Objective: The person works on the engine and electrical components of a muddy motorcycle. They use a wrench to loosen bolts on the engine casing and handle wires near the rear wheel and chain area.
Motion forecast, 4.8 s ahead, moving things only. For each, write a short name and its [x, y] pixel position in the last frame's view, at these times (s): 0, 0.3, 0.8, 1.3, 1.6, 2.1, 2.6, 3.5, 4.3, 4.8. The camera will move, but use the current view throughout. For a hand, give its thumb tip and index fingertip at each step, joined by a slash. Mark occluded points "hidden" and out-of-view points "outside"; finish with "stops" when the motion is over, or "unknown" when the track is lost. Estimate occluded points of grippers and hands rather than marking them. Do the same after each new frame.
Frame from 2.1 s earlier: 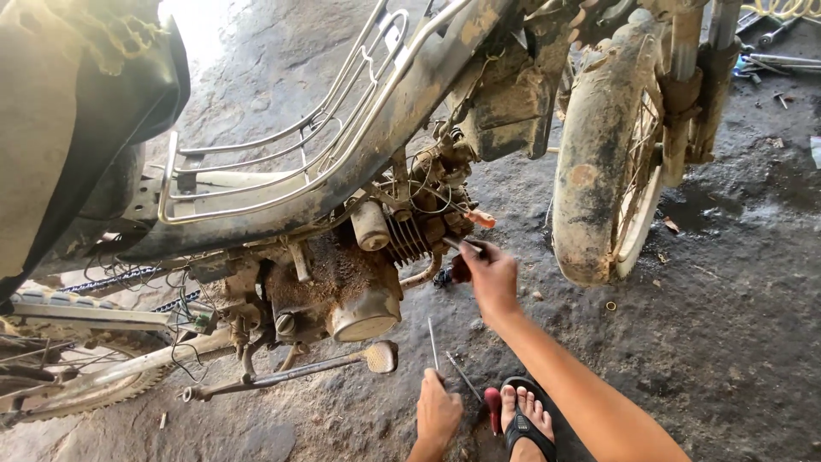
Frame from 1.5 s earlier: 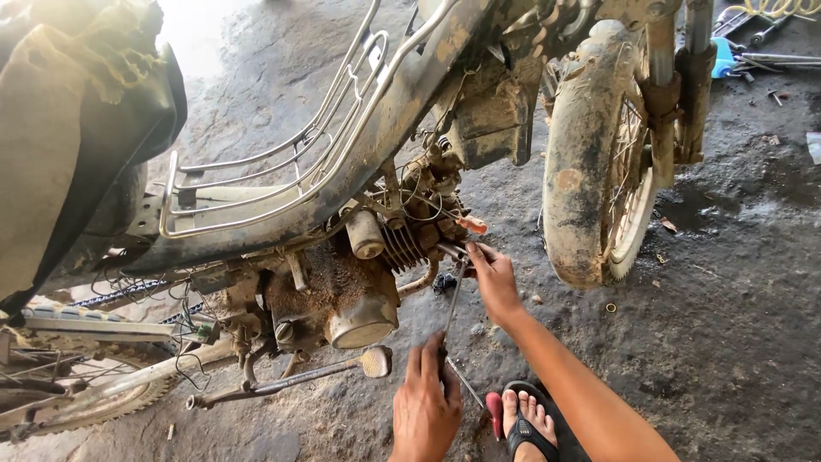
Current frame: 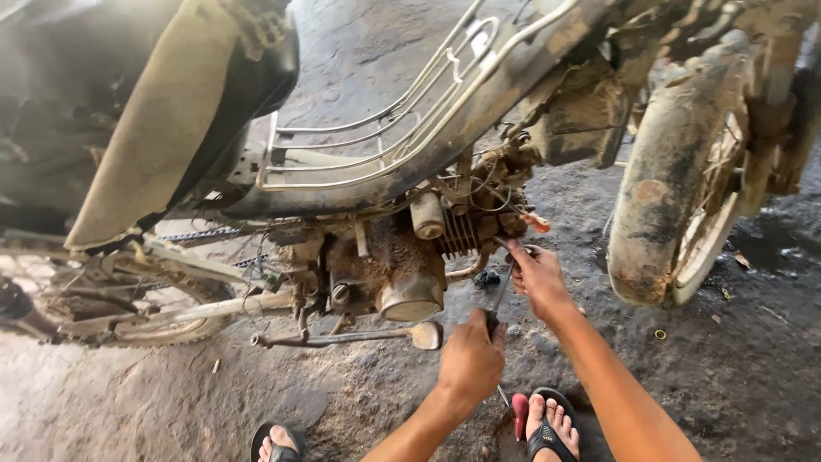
black-handled screwdriver: [495, 308] [492, 311] [495, 345] [453, 341] [400, 375] stops
metal tube socket wrench: [512, 248] [505, 249] [515, 242] [507, 242] [504, 247] [501, 244] [495, 249] stops
left hand: [502, 325]/[485, 326] [499, 326]/[483, 329] [492, 363]/[481, 356] [455, 380]/[463, 357] [508, 437]/[500, 420] [465, 336]/[460, 322] [461, 343]/[455, 328] stops
right hand: [512, 243]/[518, 263] [510, 244]/[512, 262] [510, 243]/[520, 253] [507, 253]/[516, 250] [507, 240]/[515, 264] [505, 242]/[513, 265] [512, 240]/[517, 257] [508, 259]/[514, 246] [516, 255]/[518, 244] [533, 245]/[523, 256]

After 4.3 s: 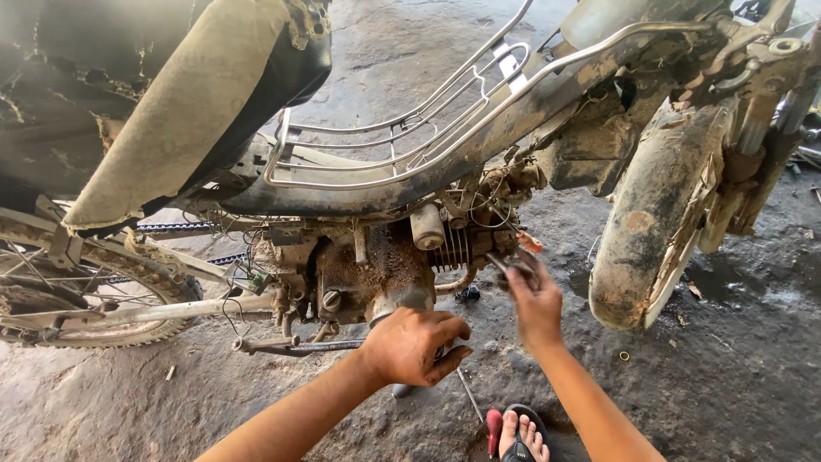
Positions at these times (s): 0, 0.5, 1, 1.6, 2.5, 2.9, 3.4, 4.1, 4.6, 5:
metal tube socket wrench: [503, 266] [505, 266] [506, 266] [505, 265] [508, 312] [507, 376] [508, 399] stops
orange spark plug cap: [529, 241] [529, 241] [529, 241] [529, 241] [529, 241] [529, 241] [529, 241] [508, 276] [496, 279] [506, 286]
left hand: [464, 356]/[457, 342] [465, 352]/[459, 340] [464, 353]/[458, 341] [464, 351]/[457, 340] [463, 349]/[459, 343] [463, 348]/[460, 342] [478, 311]/[485, 309] [498, 242]/[508, 254] [499, 250]/[505, 257] [499, 250]/[500, 263]
right hand: [513, 272]/[513, 262] [530, 264]/[517, 275] [525, 269]/[511, 274] [509, 280]/[513, 260] [521, 325]/[517, 314] [516, 370]/[522, 352] [556, 237]/[519, 257] [555, 275]/[524, 286] [506, 278]/[491, 274] [532, 272]/[493, 269]

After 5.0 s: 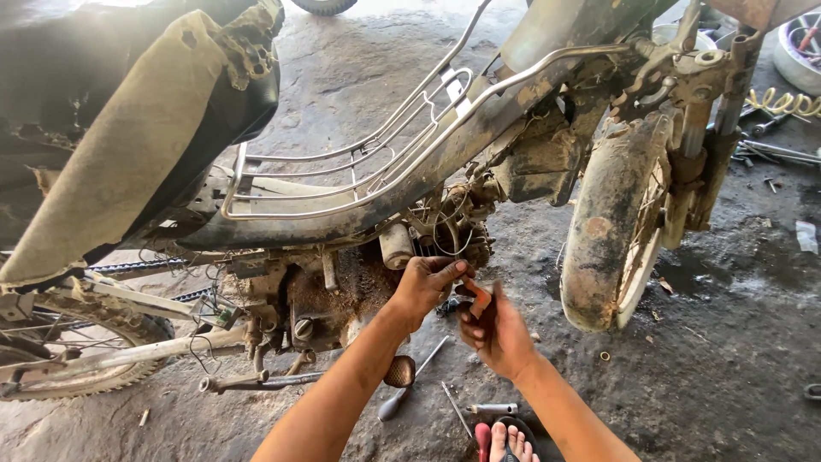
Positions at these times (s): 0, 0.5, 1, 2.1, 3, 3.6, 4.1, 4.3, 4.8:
orange spark plug cap: [478, 296] [466, 296] [473, 287] [473, 390] stops
left hand: [464, 262]/[468, 275] [462, 265]/[467, 275] [461, 263]/[462, 268] [435, 319]/[429, 321] outside [172, 427]/[182, 425] [152, 389]/[167, 388] [132, 404]/[137, 400] [172, 446]/[168, 429]
right hand: [500, 281]/[462, 281] [470, 299]/[469, 305] [459, 295]/[457, 303] [488, 420]/[493, 409] unknown

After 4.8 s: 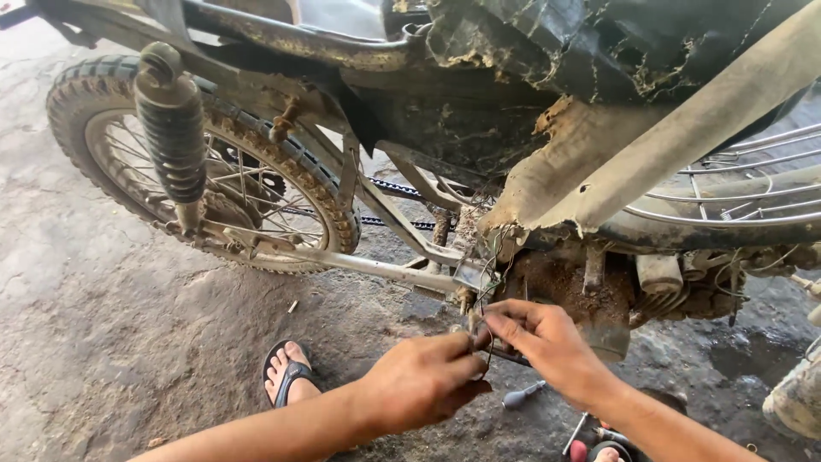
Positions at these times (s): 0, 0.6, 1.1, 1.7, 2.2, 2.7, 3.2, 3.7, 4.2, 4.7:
silver electrical module with green connector and wires: [473, 276] [491, 286] [507, 303] [503, 305] [500, 301] [500, 298] [499, 308] [490, 289] [487, 285] [479, 289]
left hand: [483, 393]/[473, 372] [500, 395]/[509, 366] [491, 302]/[493, 308] [489, 293]/[489, 296] [487, 300]/[500, 280] [497, 283]/[502, 288] [475, 278]/[476, 260] [469, 287]/[462, 284] [473, 288]/[472, 285] [505, 223]/[510, 211]
right hand: [491, 323]/[480, 323] [535, 346]/[525, 339] [534, 346]/[531, 341] [545, 336]/[546, 332] [518, 314]/[518, 274] [514, 302]/[517, 282] [524, 300]/[519, 286] [519, 304]/[526, 269] [503, 315]/[505, 267] [504, 322]/[496, 271]

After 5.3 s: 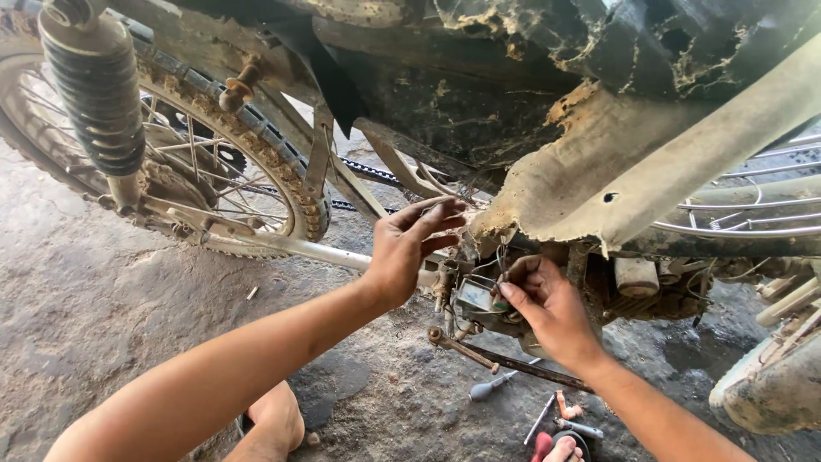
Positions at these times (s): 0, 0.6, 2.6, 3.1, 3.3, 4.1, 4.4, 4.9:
silver electrical module with green connector and wires: [478, 296] [477, 292] [477, 288] [477, 288] [477, 288] [471, 288] [533, 265] [534, 261]
left hand: [440, 209]/[454, 200] [419, 313]/[430, 305] outside/[386, 446] [455, 253]/[452, 252] [490, 207]/[492, 208] [515, 192]/[513, 197] [523, 189]/[520, 195] [545, 191]/[562, 177]
right hand: [506, 288]/[510, 274] [501, 291]/[500, 268] [535, 342]/[515, 335] [534, 335]/[527, 313] [506, 314]/[511, 264] [499, 317]/[509, 263] [529, 291]/[529, 263] [521, 297]/[520, 270]

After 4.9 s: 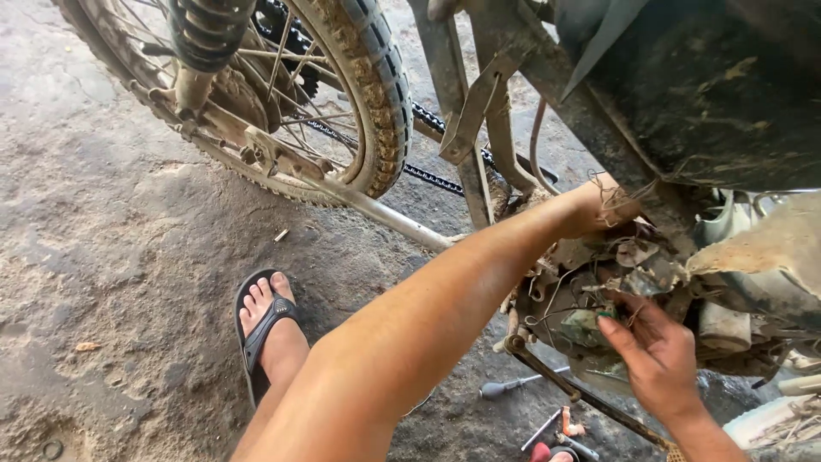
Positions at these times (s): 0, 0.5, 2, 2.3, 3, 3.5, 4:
silver electrical module with green connector and wires: [635, 287] [608, 278] [596, 279] [584, 277] [592, 279] [575, 277] [626, 332]
left hand: [638, 209]/[663, 199] [586, 215]/[599, 207] [548, 241]/[554, 236] [549, 252]/[553, 248] [596, 214]/[593, 212] [556, 216]/[553, 214] [550, 208]/[563, 195]
right hand: [609, 323]/[610, 292] [605, 326]/[606, 294] [595, 304]/[586, 299] [596, 303]/[593, 284] [599, 302]/[589, 284] [580, 303]/[571, 298] [665, 371]/[688, 311]

